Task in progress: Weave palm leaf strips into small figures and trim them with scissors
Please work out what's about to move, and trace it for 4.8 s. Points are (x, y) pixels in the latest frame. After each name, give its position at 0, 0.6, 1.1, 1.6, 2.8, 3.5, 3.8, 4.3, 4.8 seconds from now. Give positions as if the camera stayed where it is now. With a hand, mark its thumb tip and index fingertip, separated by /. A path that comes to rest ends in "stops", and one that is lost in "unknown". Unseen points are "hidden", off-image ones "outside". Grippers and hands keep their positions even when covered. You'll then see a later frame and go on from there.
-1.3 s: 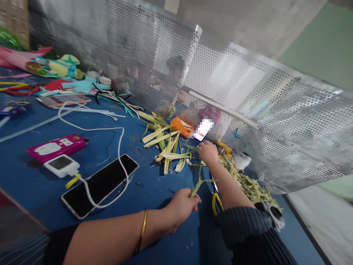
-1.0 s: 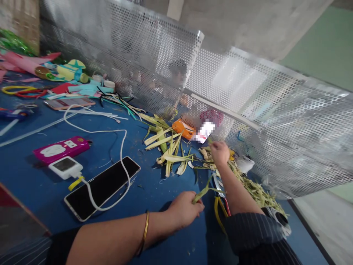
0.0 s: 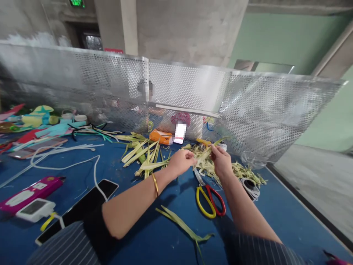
wide pale green palm leaf strip: (207, 151) (195, 157) (195, 167) (199, 163) (190, 158) (194, 157) (198, 167) (201, 174) (202, 172)
right hand: (211, 145)/(210, 147) (195, 152)/(196, 154) (192, 158)/(196, 163) (197, 156)/(199, 161) (191, 161)/(195, 168) (197, 158)/(198, 161) (199, 156)/(197, 160) (199, 157)/(199, 162) (199, 156)/(200, 163)

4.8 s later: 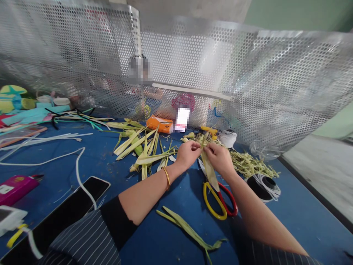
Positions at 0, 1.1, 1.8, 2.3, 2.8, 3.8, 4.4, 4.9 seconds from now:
wide pale green palm leaf strip: (208, 166) (205, 161) (202, 146) (205, 149) (205, 148) (211, 157) (188, 151) (181, 153)
left hand: (201, 150)/(201, 148) (198, 143)/(197, 147) (186, 133)/(179, 127) (201, 145)/(199, 148) (203, 152)/(197, 155) (215, 156)/(210, 162) (191, 138)/(190, 143) (188, 135)/(186, 141)
right hand: (206, 148)/(206, 155) (198, 152)/(205, 158) (213, 149)/(215, 154) (209, 145)/(211, 148) (214, 141)/(212, 144) (218, 156)/(220, 163) outside (268, 184)/(257, 170)

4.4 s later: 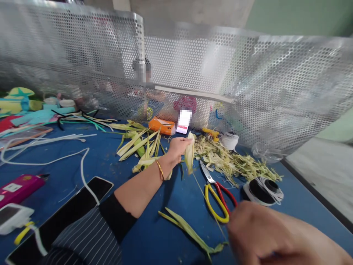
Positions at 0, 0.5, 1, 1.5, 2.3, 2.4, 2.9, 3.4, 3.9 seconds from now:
scissors with yellow and red handles: (215, 191) (215, 191) (212, 189) (216, 184) (222, 175) (223, 175) (221, 175) (220, 170) (215, 183)
wide pale green palm leaf strip: (190, 153) (183, 155) (187, 151) (185, 152) (187, 154) (188, 155) (187, 156) (185, 157) (196, 165)
left hand: (193, 140)/(191, 144) (190, 137)/(188, 142) (196, 140)/(196, 143) (196, 141)/(196, 143) (200, 149)/(201, 152) (201, 150)/(201, 152) (203, 152)/(200, 156) (201, 150)/(199, 151) (210, 146)/(208, 147)
right hand: outside (270, 186)/(259, 172) (224, 201)/(213, 185) unknown

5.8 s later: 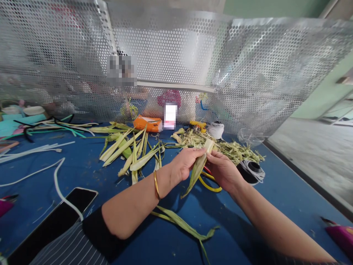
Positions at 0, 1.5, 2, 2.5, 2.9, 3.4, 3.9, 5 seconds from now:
scissors with yellow and red handles: (208, 179) (208, 179) (208, 179) (208, 179) (202, 175) (207, 180) (203, 193) (207, 181)
wide pale green palm leaf strip: (199, 165) (184, 150) (158, 174) (139, 171) (137, 169) (136, 165) (139, 168) (146, 176)
left hand: (207, 149)/(210, 154) (194, 134)/(195, 136) (162, 142)/(168, 152) (137, 151)/(141, 157) (130, 151)/(135, 155) (125, 150)/(131, 152) (131, 149)/(138, 151) (145, 153)/(150, 155)

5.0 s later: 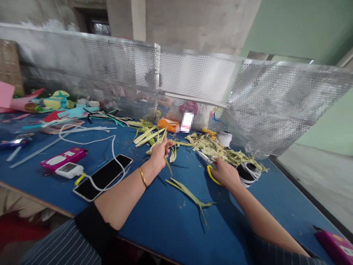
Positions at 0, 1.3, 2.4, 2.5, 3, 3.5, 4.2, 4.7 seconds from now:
scissors with yellow and red handles: (211, 169) (220, 174) stops
wide pale green palm leaf strip: (166, 155) (182, 165) (189, 155) (190, 154) (197, 152) (201, 149) (209, 148) (211, 149)
left hand: (168, 139)/(172, 141) (179, 147)/(185, 148) (191, 153)/(190, 158) (188, 152)/(187, 156) (188, 150)/(187, 147) (185, 138)/(184, 141) (203, 144)/(201, 146) (209, 154)/(208, 152)
right hand: (207, 166)/(210, 165) (183, 172)/(183, 183) (196, 166)/(199, 174) (203, 165)/(203, 172) (212, 160)/(211, 164) (221, 158)/(219, 162) stops

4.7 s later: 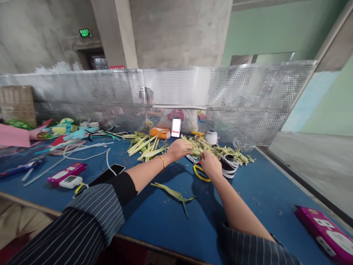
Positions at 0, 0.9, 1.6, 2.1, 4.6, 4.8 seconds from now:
wide pale green palm leaf strip: (194, 149) (193, 149) (193, 150) (191, 153) hidden (189, 165)
left hand: (192, 153)/(192, 152) (190, 152)/(190, 154) (192, 154)/(191, 152) (181, 146)/(181, 147) (189, 169)/(194, 167) (186, 172)/(191, 167)
right hand: (203, 155)/(202, 159) (203, 156)/(202, 160) (202, 157)/(202, 160) (203, 157)/(202, 161) (180, 170)/(183, 164) (190, 170)/(189, 173)

